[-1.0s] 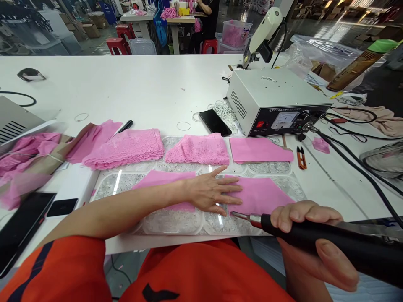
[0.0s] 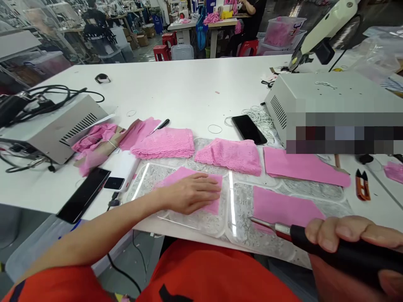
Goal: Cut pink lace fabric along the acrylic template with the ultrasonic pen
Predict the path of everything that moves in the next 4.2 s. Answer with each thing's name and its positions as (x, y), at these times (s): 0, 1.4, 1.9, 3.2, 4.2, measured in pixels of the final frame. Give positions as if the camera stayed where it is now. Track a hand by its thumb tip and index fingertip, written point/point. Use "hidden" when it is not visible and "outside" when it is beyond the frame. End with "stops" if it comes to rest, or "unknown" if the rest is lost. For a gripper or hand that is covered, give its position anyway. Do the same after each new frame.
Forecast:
black ultrasonic pen with metal tip: (365, 258) (310, 242) (300, 238) (197, 194) (147, 190)
right hand: (381, 266)/(368, 243) (281, 235)/(274, 216) (275, 230)/(269, 213) (189, 194)/(188, 179) (138, 192)/(139, 181)

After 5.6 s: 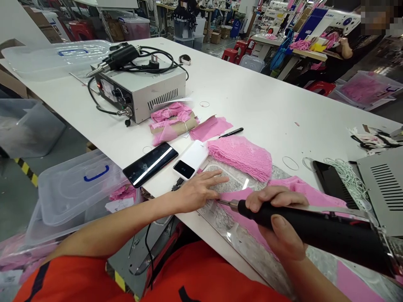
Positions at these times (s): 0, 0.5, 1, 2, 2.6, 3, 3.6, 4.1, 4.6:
black ultrasonic pen with metal tip: (315, 226) outside outside outside outside outside outside outside outside
left hand: (206, 192)/(217, 200) (219, 199)/(232, 202) (230, 210)/(242, 206) (228, 205)/(243, 205) (227, 207)/(244, 205) (226, 206)/(244, 204) (243, 223)/(259, 226) (269, 270)/(284, 266) (273, 273)/(286, 269)
right hand: (273, 212)/(274, 206) (340, 199)/(347, 194) (326, 195)/(334, 188) outside outside outside outside outside outside

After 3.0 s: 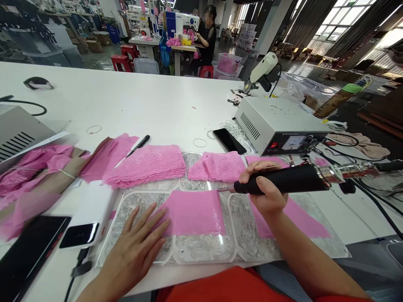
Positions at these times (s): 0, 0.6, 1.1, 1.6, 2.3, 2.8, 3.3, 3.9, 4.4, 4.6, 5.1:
black ultrasonic pen with metal tip: (297, 178) (312, 182) (308, 187) (314, 186) (311, 194) (313, 187) (272, 180) (261, 177) (250, 177) (245, 177) (231, 176)
left hand: (159, 236)/(172, 221) (176, 243)/(189, 232) (215, 260)/(224, 243) (217, 262)/(225, 246) (216, 263)/(225, 248) (177, 240)/(189, 226) (165, 237)/(176, 222) (159, 243)/(170, 227) (154, 246)/(164, 230) (150, 250)/(161, 233) (144, 256)/(154, 238)
right hand: (258, 178)/(258, 172) (271, 184)/(267, 176) (270, 188)/(266, 181) (274, 190)/(270, 182) (273, 204)/(267, 195) (271, 182)/(269, 176) (236, 179)/(238, 173) (226, 177)/(228, 172) (216, 178)/(218, 174) (212, 177)/(214, 172) (200, 178)/(204, 174)

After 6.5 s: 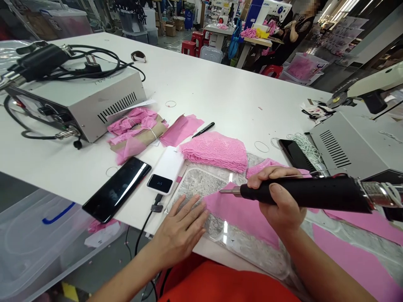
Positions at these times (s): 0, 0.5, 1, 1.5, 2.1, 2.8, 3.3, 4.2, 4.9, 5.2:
black ultrasonic pen with metal tip: (321, 193) (312, 198) (317, 206) (306, 206) outside outside outside outside outside outside
left hand: (202, 225)/(211, 214) (201, 227)/(210, 214) (202, 227)/(211, 215) (203, 228)/(211, 215) (197, 222)/(212, 215) (336, 283)/(341, 267) outside/(355, 276) outside/(359, 278) outside/(356, 279) outside/(359, 281)
right hand: (270, 183)/(272, 180) (262, 189)/(265, 184) (260, 194)/(264, 187) (253, 197)/(256, 189) (390, 202)/(390, 181) outside outside outside outside outside

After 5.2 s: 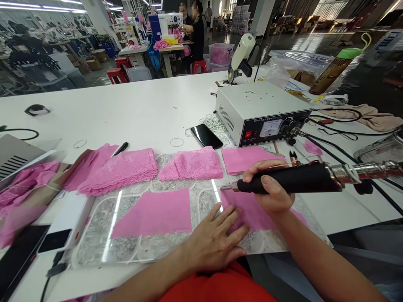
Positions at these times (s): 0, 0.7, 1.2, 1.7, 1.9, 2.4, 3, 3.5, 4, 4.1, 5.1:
black ultrasonic pen with metal tip: (307, 178) (312, 184) (311, 183) (311, 184) (319, 186) (319, 194) (352, 191) (340, 191) (369, 189) (364, 189) outside
left hand: (247, 253)/(248, 226) (248, 262)/(250, 233) (249, 262)/(251, 234) (249, 263)/(252, 234) (250, 268)/(252, 240) (251, 275)/(251, 249) (241, 251)/(245, 232) (239, 238)/(238, 212) (233, 227)/(238, 205) (233, 227)/(239, 206) (232, 224)/(238, 204)
right hand: (262, 176)/(261, 170) (274, 186)/(268, 178) (273, 187)/(266, 178) (267, 186)/(264, 180) (277, 189)/(272, 180) (282, 201)/(274, 190) (311, 187)/(308, 177) (319, 189)/(316, 176) (310, 181)/(307, 173) (307, 181)/(305, 174) (342, 185)/(339, 176)

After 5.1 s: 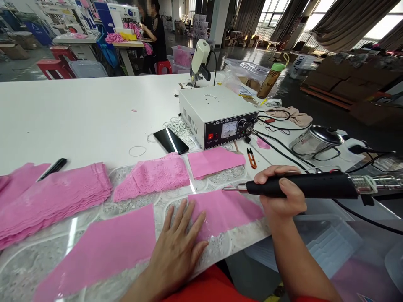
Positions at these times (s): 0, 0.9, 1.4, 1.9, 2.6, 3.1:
black ultrasonic pen with metal tip: (324, 186) (344, 189) (330, 186) (362, 198) (364, 198) (389, 212)
right hand: (282, 182)/(279, 174) (297, 181)/(296, 174) (288, 179)/(287, 174) (308, 188)/(307, 181) (310, 187)/(308, 183) (328, 199)/(327, 191)

